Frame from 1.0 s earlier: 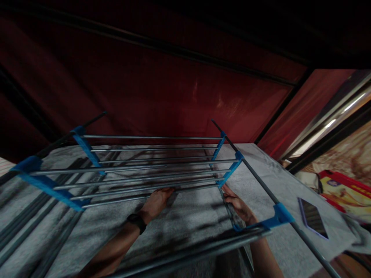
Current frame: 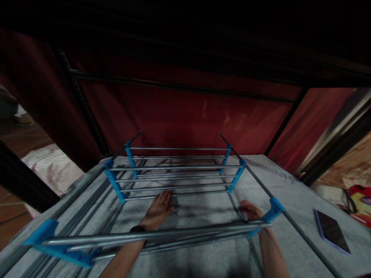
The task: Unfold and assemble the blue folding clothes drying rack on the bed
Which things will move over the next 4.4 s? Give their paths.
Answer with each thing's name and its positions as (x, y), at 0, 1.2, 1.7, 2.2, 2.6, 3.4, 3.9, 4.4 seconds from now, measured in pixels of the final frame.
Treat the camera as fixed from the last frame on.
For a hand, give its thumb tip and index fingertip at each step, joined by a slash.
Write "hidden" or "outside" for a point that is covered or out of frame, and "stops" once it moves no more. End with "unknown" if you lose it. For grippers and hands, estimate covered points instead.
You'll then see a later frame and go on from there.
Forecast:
blue and metal drying rack: (177, 197) (187, 206) (191, 203) (191, 202) (191, 202) (192, 202) (192, 204) (191, 206)
left hand: (172, 208)/(172, 196) outside/(92, 264) (96, 270)/(99, 253) (97, 270)/(100, 252) (95, 276)/(100, 256) (98, 277)/(102, 261) outside/(106, 260) (103, 271)/(104, 260)
right hand: (247, 207)/(245, 206) (246, 241)/(246, 235) unknown

